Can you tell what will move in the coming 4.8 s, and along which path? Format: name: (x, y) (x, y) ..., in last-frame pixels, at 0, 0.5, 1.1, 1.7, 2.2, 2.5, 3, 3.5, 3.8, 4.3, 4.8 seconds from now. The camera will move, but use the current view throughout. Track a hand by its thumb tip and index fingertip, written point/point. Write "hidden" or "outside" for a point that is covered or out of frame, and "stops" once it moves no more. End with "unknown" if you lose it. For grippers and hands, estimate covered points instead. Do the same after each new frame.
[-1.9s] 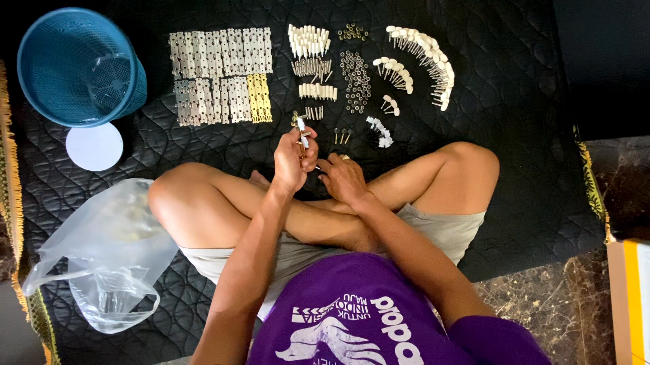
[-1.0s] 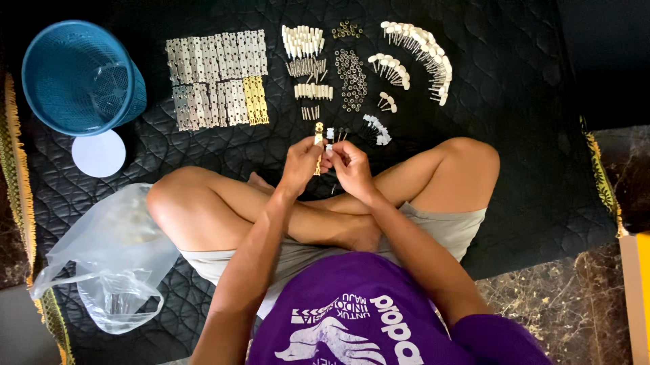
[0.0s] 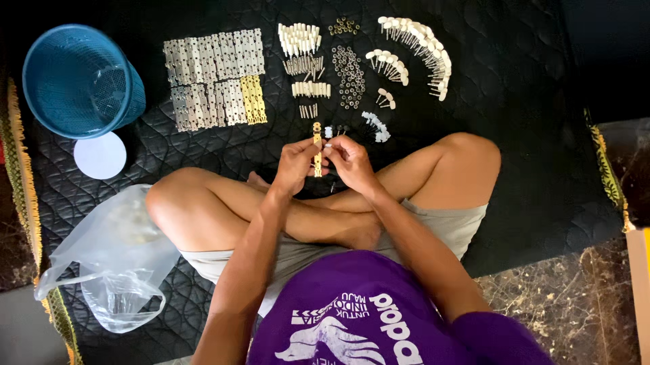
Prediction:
white tuning knob peg: (382, 138) (382, 138) (382, 138) (380, 139) (371, 146) (359, 144) (334, 158) stops
left hand: (321, 144)/(326, 144) (329, 153)/(333, 139) (327, 154)/(328, 142) (317, 144)/(318, 131) (315, 145)/(319, 130) (317, 145)/(321, 129) (322, 149)/(326, 134) (324, 150)/(328, 136) (323, 151)/(326, 135) (322, 149)/(327, 134) (323, 147)/(323, 130)
right hand: (325, 150)/(324, 149) (337, 141)/(337, 161) (334, 150)/(333, 148) (379, 143)/(381, 133) (372, 148)/(375, 145) (362, 143)/(362, 131) (333, 157)/(330, 153) (331, 159)/(327, 157) (329, 160)/(325, 159) (332, 156)/(328, 153) (331, 159)/(327, 148)

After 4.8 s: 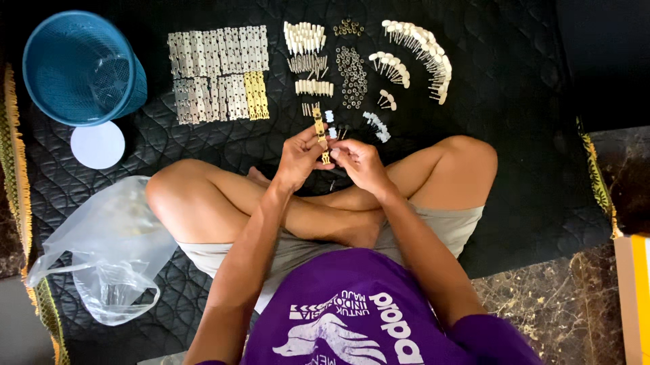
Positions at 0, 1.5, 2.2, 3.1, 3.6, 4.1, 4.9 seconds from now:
gold tuner plate with white knobs: (321, 137) (320, 136) (284, 116) (284, 115) (284, 114) (285, 112) (317, 125)
white tuning knob peg: (334, 155) hidden (301, 124) (299, 120) (299, 120) (300, 118) (331, 139)
left hand: (325, 143)/(326, 125) (324, 147)/(323, 128) (288, 127)/(276, 113) (288, 123)/(282, 111) (289, 122)/(281, 112) (288, 122)/(283, 109) (319, 131)/(318, 113)
right hand: (332, 155)/(329, 144) (331, 146)/(331, 160) (328, 72)/(331, 64) (315, 78)/(317, 68) (313, 77)/(317, 71) (317, 76)/(316, 72) (331, 136)/(333, 129)

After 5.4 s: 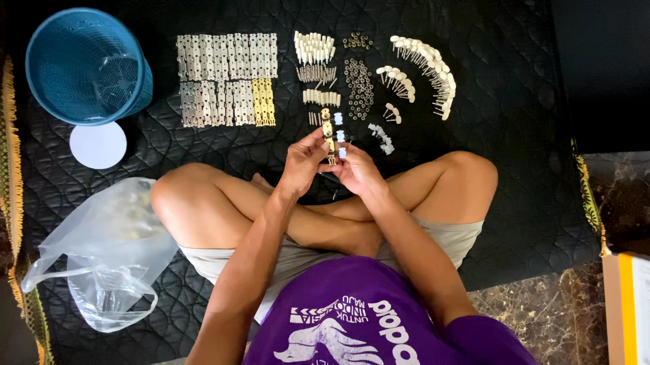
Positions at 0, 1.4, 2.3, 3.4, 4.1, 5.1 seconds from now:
gold tuner plate with white knobs: (328, 137) (324, 137) (322, 137) (316, 141) (314, 143) (278, 121)
white tuning knob peg: (342, 152) (339, 152) (338, 151) (340, 141) (339, 142) (291, 105)
left hand: (330, 145)/(328, 128) (327, 143)/(323, 130) (326, 144)/(328, 143) (331, 138)/(330, 149) (323, 136)/(324, 147) (277, 114)/(287, 121)
right hand: (333, 149)/(336, 145) (326, 163)/(328, 148) (329, 162)/(328, 150) (339, 154)/(334, 139) (338, 155)/(333, 139) (368, 47)/(366, 42)

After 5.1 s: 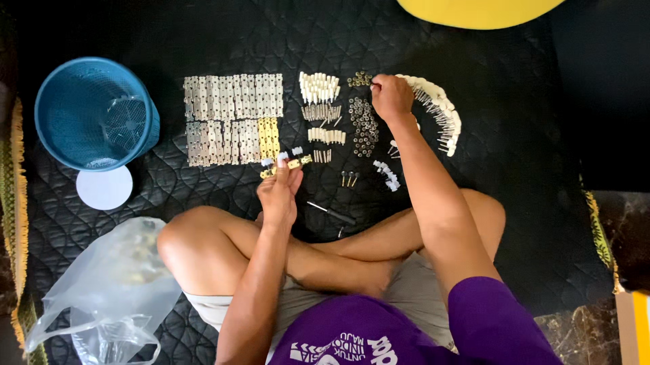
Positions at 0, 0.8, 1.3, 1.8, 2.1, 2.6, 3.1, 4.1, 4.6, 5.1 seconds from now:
gold tuner plate with white knobs: (285, 166) (294, 167) (297, 169) (320, 181) (322, 188) (326, 195) stops
white tuning knob peg: (298, 151) (307, 153) (312, 157) (342, 174) (344, 184) (348, 191) (348, 192) hidden hidden hidden
small brass gear: hidden hidden (372, 85) (356, 182) (344, 196) (348, 202) (347, 203) hidden hidden hidden
left hand: (284, 161)/(294, 165) (290, 162)/(301, 166) (294, 164)/(304, 167) (323, 174)/(329, 183) (328, 182)/(331, 193) (331, 186)/(334, 197) (332, 187)/(334, 197) stops
right hand: (373, 87)/(372, 82) (373, 91)/(374, 94) (378, 92)/(377, 94) (362, 179)/(356, 183) (349, 195)/(345, 198) (352, 201)/(348, 205) (350, 201)/(348, 204) stops

